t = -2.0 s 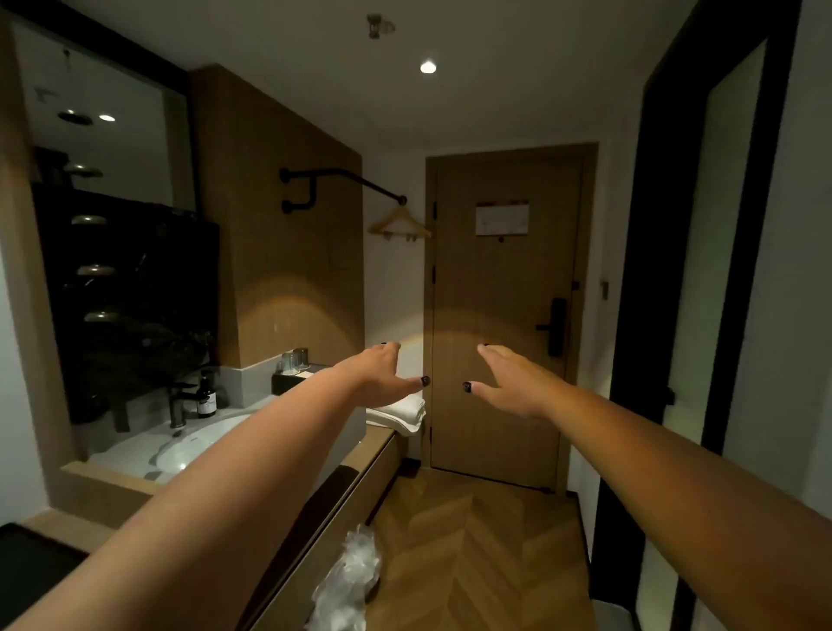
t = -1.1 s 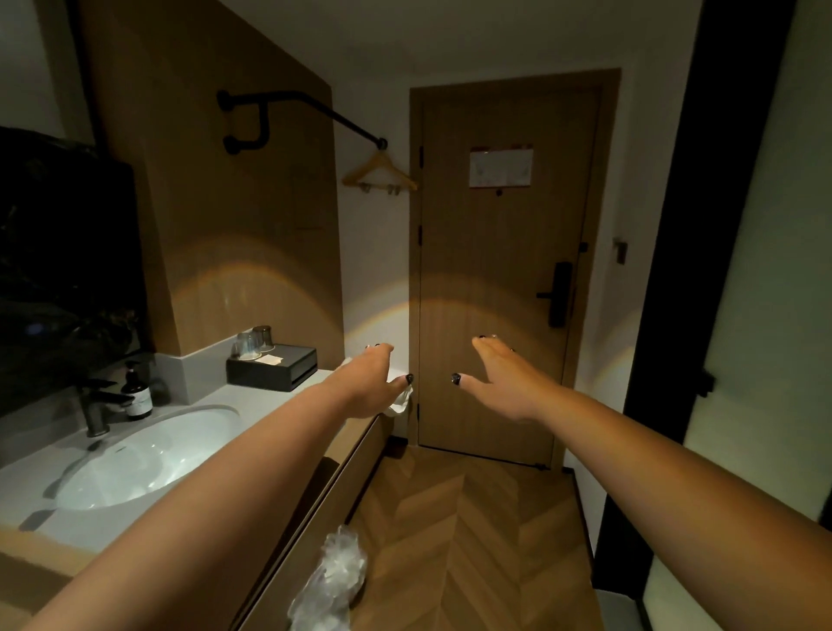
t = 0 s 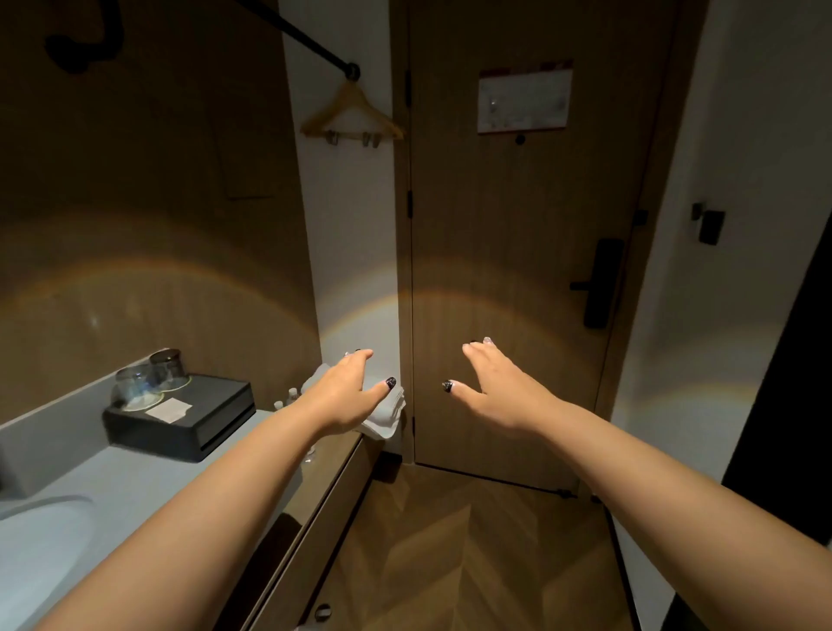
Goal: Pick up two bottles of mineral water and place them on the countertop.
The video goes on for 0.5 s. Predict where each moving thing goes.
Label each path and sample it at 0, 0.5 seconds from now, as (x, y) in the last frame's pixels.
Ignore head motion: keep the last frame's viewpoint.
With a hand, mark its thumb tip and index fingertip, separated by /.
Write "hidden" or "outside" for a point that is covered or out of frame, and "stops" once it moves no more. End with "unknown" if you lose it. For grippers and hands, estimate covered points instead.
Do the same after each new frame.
left hand: (393, 377)/(373, 343) (393, 348)/(375, 330)
right hand: (447, 380)/(463, 339) (433, 346)/(442, 322)

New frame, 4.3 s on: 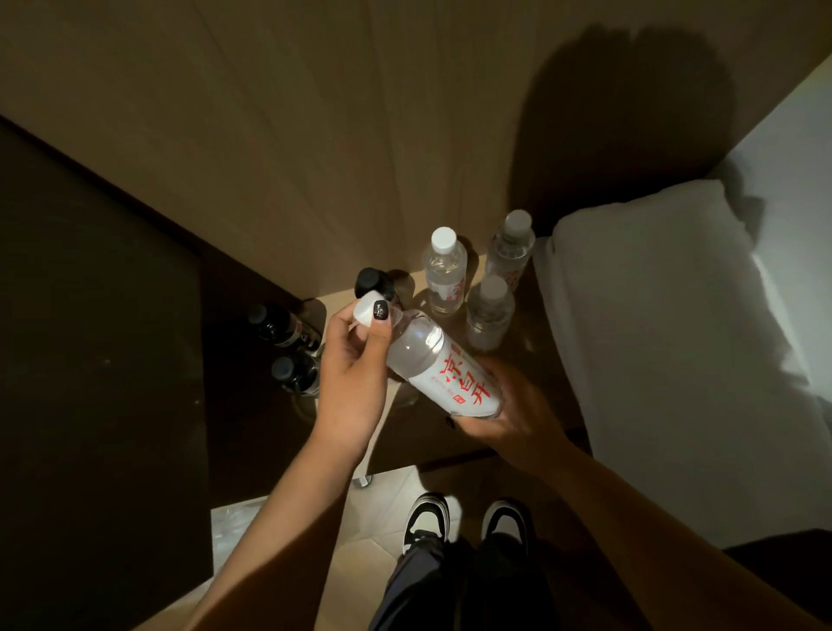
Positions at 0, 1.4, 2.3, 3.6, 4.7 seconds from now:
left hand: (383, 319)/(387, 303) (444, 308)/(443, 314) unknown
right hand: (449, 414)/(465, 354) (511, 286)/(512, 261) unknown

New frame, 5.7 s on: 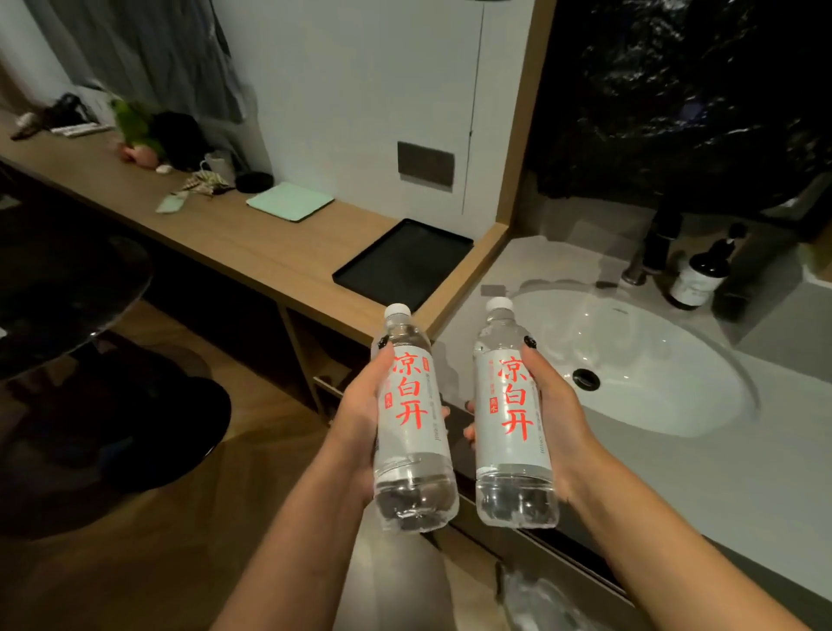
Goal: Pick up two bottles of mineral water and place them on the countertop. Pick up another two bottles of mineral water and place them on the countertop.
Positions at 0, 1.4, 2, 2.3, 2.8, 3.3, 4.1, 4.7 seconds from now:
clear water bottle with white and red label: (411, 419) (324, 204) (334, 179) (351, 183) (354, 196) stops
clear water bottle with white and red label: (511, 415) (355, 178) (352, 159) (362, 159) (370, 186) (370, 184) (360, 182) (360, 182)
left hand: (399, 346)/(428, 372) (319, 151)/(331, 175) (333, 144)/(332, 149) (347, 169)/(345, 158) (349, 186)/(350, 172) (347, 185)/(349, 169) (353, 140)/(366, 116) (371, 182)/(402, 156)
right hand: (515, 351)/(477, 391) (354, 157)/(354, 176) (350, 155)/(364, 152) (351, 166)/(364, 154) (357, 189)/(378, 180) (359, 189)/(378, 180) (361, 149)/(390, 138) (379, 200)/(419, 189)

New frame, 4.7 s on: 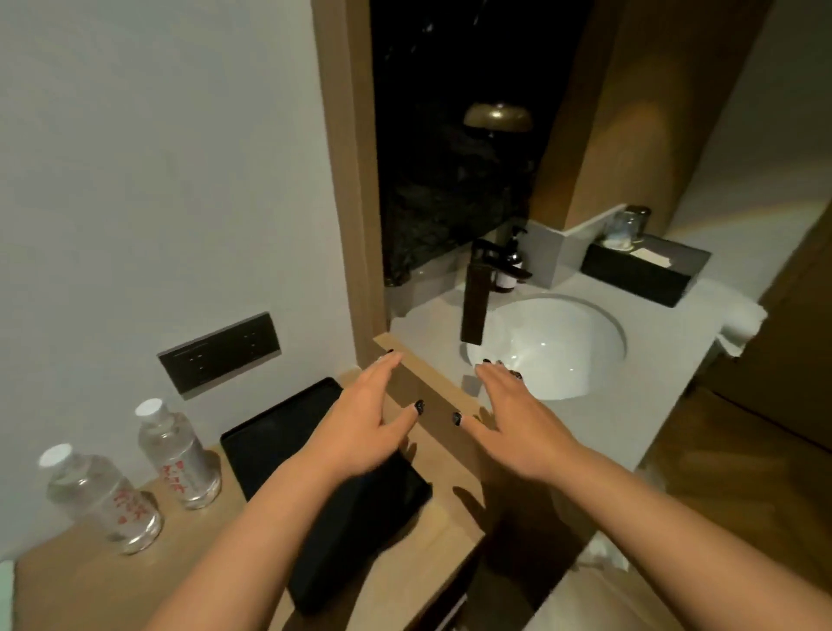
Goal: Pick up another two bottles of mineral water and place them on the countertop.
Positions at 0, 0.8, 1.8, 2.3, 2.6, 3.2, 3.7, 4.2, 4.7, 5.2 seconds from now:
left hand: (423, 404)/(406, 341) outside outside outside outside (762, 231)/(737, 224) (721, 228)/(698, 215) (685, 250)/(666, 252) (652, 286)/(638, 278) (643, 291)/(636, 284)
right hand: (455, 411)/(472, 355) outside outside outside outside (815, 222)/(810, 216) (762, 219)/(750, 214) (714, 234)/(700, 232) (676, 283)/(664, 275) (670, 301)/(658, 297)

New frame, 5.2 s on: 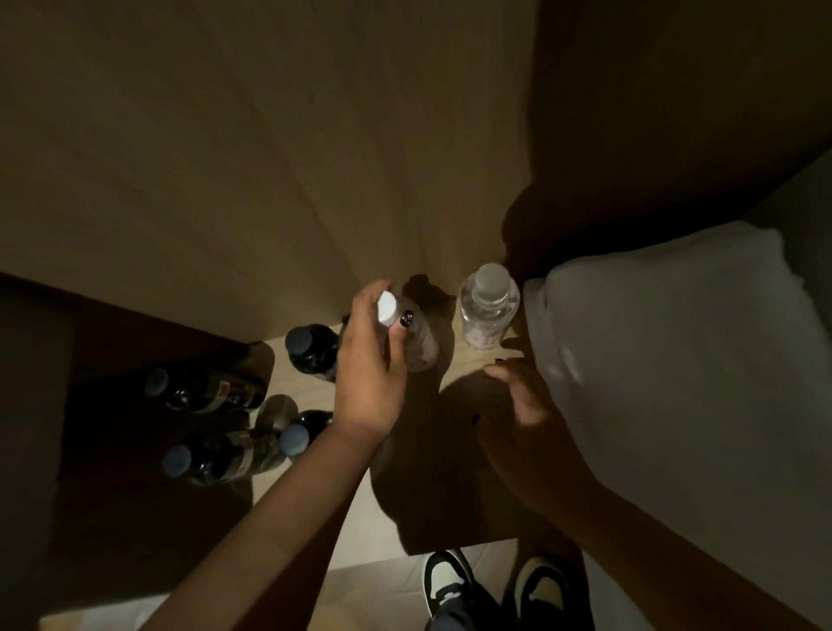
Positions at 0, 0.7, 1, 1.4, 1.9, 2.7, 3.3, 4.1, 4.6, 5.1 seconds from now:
clear water bottle with white and red label: (408, 333) (455, 435) (546, 437) (578, 432) (599, 396) hidden hidden hidden hidden hidden
clear water bottle with white and red label: (487, 307) (487, 307) (487, 307) (489, 302) (449, 345) hidden hidden hidden hidden hidden
left hand: (397, 320)/(388, 280) (416, 378)/(428, 346) (484, 348)/(438, 304) (513, 331)/(472, 281) (466, 346)/(426, 302) unknown
right hand: (477, 408)/(479, 360) (437, 485)/(465, 443) (510, 494)/(539, 451) (543, 479)/(561, 437) (587, 480)/(563, 410) unknown

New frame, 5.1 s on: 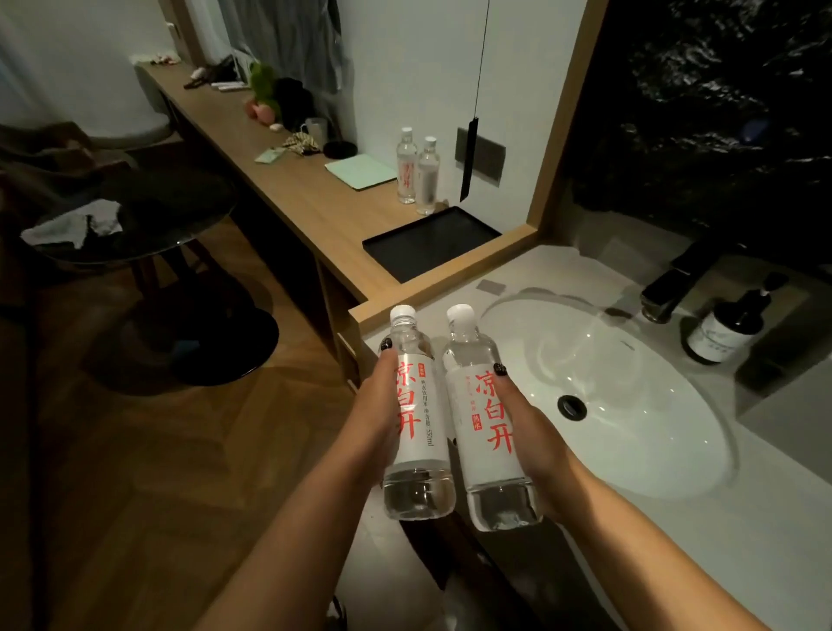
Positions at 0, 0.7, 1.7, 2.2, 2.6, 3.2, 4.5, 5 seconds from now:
clear water bottle with white and red label: (485, 419) (366, 266) (347, 185) (357, 173) (381, 159) (382, 153) (383, 101) (390, 109)
clear water bottle with white and red label: (413, 414) (309, 262) (308, 172) (327, 157) (351, 145) (368, 160) (364, 146) (364, 146)
left hand: (406, 343)/(428, 372) (307, 219)/(325, 247) (317, 146)/(320, 167) (340, 135)/(340, 156) (368, 139)/(366, 144) (370, 168)/(380, 158) (363, 131)/(383, 106) (382, 145)/(393, 123)
right hand: (492, 374)/(461, 408) (375, 241)/(360, 262) (355, 166)/(343, 183) (364, 154)/(357, 174) (376, 139)/(381, 165) (380, 137)/(388, 158) (367, 98)/(389, 98) (393, 77)/(413, 62)

